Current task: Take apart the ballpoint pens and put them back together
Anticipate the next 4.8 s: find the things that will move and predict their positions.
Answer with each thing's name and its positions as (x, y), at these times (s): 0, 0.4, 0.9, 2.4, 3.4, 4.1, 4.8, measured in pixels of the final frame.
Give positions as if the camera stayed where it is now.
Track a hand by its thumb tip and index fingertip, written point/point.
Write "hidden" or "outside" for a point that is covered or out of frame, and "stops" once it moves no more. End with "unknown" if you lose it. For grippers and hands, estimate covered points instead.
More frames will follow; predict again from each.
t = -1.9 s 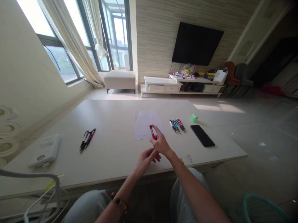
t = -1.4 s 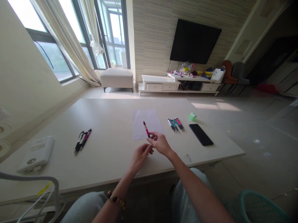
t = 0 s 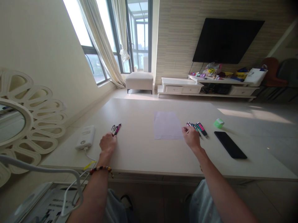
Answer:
magenta ballpoint pen (barrel): (118, 129) (119, 128) (159, 130) (158, 142) (162, 145) (164, 152) (165, 151)
black grip section of magenta pen: hidden hidden hidden hidden (167, 138) (174, 132) (181, 145)
left hand: (117, 136)/(114, 137) (116, 135)/(114, 136) (161, 142)/(160, 144) (156, 144)/(157, 145) (162, 145)/(164, 148) (166, 145)/(167, 151) (167, 145)/(167, 151)
right hand: (184, 128)/(182, 129) (178, 130)/(175, 131) (159, 137)/(157, 140) (161, 144)/(161, 144) (165, 141)/(166, 136) (177, 129)/(176, 126) (179, 140)/(179, 140)

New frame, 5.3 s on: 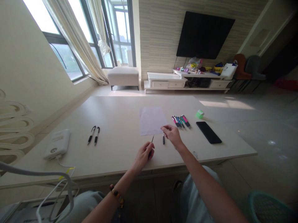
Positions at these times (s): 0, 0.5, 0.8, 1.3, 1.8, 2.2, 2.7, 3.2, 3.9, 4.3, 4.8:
magenta ballpoint pen (barrel): (150, 149) (149, 150) (149, 149) (149, 152) (148, 154) (152, 145) (153, 143) (153, 143) (150, 142) (148, 144) (151, 144)
thin ink refill of magenta pen: (153, 139) (152, 140) (151, 139) (160, 129) (159, 142) (159, 142) (159, 142) (159, 142) (156, 140) (162, 126) (155, 132)
left hand: (152, 144)/(153, 150) (152, 144)/(153, 150) (152, 144)/(153, 150) (151, 144)/(153, 148) (151, 142)/(151, 145) (154, 137)/(152, 136) (156, 182)/(154, 186) (158, 191)/(157, 195) (151, 144)/(149, 147) (150, 147)/(149, 149) (152, 147)/(152, 149)
right hand: (161, 129)/(160, 131) (162, 141)/(163, 140) (159, 138)/(160, 139) (161, 128)/(159, 130) (158, 136)/(158, 135) (166, 131)/(165, 133) (160, 190)/(159, 189) (163, 212)/(162, 213) (157, 145)/(158, 143) (159, 132)/(159, 133) (154, 135)/(154, 136)

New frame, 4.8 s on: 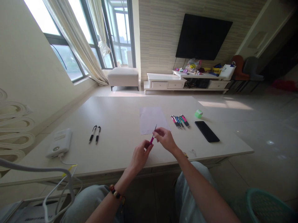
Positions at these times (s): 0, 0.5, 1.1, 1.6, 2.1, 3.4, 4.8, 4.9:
magenta ballpoint pen (barrel): (151, 142) (147, 143) (143, 143) (145, 144) stops
black grip section of magenta pen: (164, 138) (164, 138) (164, 138) (164, 138) hidden (151, 136) (151, 138) (150, 139)
thin ink refill of magenta pen: (155, 131) (151, 132) (148, 134) (151, 137) (149, 138) hidden hidden hidden
left hand: (152, 145)/(152, 147) (150, 143)/(152, 142) (146, 140)/(147, 143) (148, 142)/(149, 145) stops
right hand: (154, 133)/(154, 134) (150, 139)/(153, 140) (159, 137)/(159, 137) (158, 129)/(158, 129) (151, 136)/(151, 136) (153, 133)/(153, 133) (152, 135)/(152, 136) (152, 135)/(152, 136)

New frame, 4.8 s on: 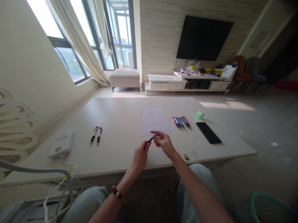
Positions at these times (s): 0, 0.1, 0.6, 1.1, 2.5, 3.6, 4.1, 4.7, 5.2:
magenta ballpoint pen (barrel): (147, 144) (147, 145) (147, 145) (149, 144) (175, 132) (169, 121) (169, 124) (170, 123) (158, 128)
black grip section of magenta pen: (151, 139) (151, 141) (151, 141) (151, 140) (168, 137) (162, 125) (162, 128) (163, 127) hidden
left hand: (149, 144)/(151, 145) (149, 144)/(151, 145) (150, 145)/(152, 146) (152, 144)/(153, 149) (163, 156)/(163, 157) (154, 143)/(153, 136) (154, 144)/(154, 136) (154, 144)/(154, 136) (160, 144)/(162, 148)
right hand: (153, 137)/(153, 137) (153, 137)/(153, 137) (153, 137)/(153, 138) (154, 136)/(150, 135) (183, 125)/(183, 132) (162, 121)/(161, 124) (162, 126)/(161, 128) (163, 124)/(161, 125) (156, 134)/(154, 123)

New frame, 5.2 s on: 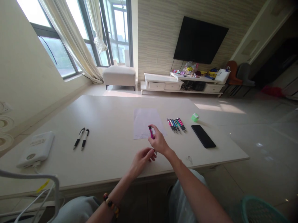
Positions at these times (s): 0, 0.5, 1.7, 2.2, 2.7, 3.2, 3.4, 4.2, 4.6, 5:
magenta ballpoint pen (barrel): (152, 132) (146, 132) (182, 126) hidden hidden hidden hidden hidden hidden hidden
white and black ballpoint pen (barrel): (85, 139) (85, 139) (85, 139) (93, 137) (144, 135) (137, 149) (136, 150) (135, 148) stops
black grip section of white pen: hidden hidden hidden hidden (145, 151) (143, 151) (143, 151) (140, 149) stops
left hand: (153, 150)/(156, 155) (152, 147)/(152, 150) (109, 138)/(107, 138) (93, 143)/(91, 146) (140, 148)/(139, 143) (133, 150)/(138, 151) (132, 151)/(137, 152) (133, 149)/(136, 149) stops
right hand: (150, 138)/(148, 127) (148, 144)/(148, 142) (181, 125)/(180, 126) (170, 127)/(169, 128) (142, 142)/(140, 146) (140, 147)/(140, 157) (138, 152)/(139, 156) (139, 148)/(140, 149) (140, 146)/(141, 148) (141, 146)/(141, 145)

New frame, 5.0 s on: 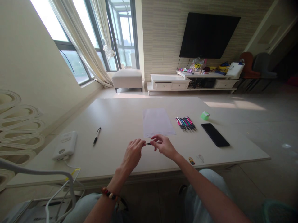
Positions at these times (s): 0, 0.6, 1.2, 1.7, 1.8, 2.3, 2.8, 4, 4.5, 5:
white and black ballpoint pen (barrel): (146, 144) (147, 146) (147, 146) (148, 148) (148, 148) (147, 148) (149, 149) (154, 145) stops
black grip section of white pen: (150, 144) (155, 138) (167, 140) (168, 143) stops
thin ink refill of white pen: hidden hidden (153, 138) (153, 139) (154, 138) (152, 138) (153, 138) (161, 143) stops
left hand: (144, 145)/(146, 145) (150, 145)/(152, 146) (150, 145)/(151, 148) (151, 145)/(152, 149) (152, 145)/(153, 149) (151, 145)/(152, 150) (153, 145)/(154, 150) (158, 140)/(155, 139) unknown
right hand: (151, 143)/(152, 142) (155, 138)/(156, 133) (166, 140)/(165, 135) (161, 135)/(160, 136) (157, 137)/(156, 138) (164, 141)/(164, 141) (155, 139)/(154, 142) (172, 131)/(171, 133) outside/(169, 222) (169, 181)/(168, 182)

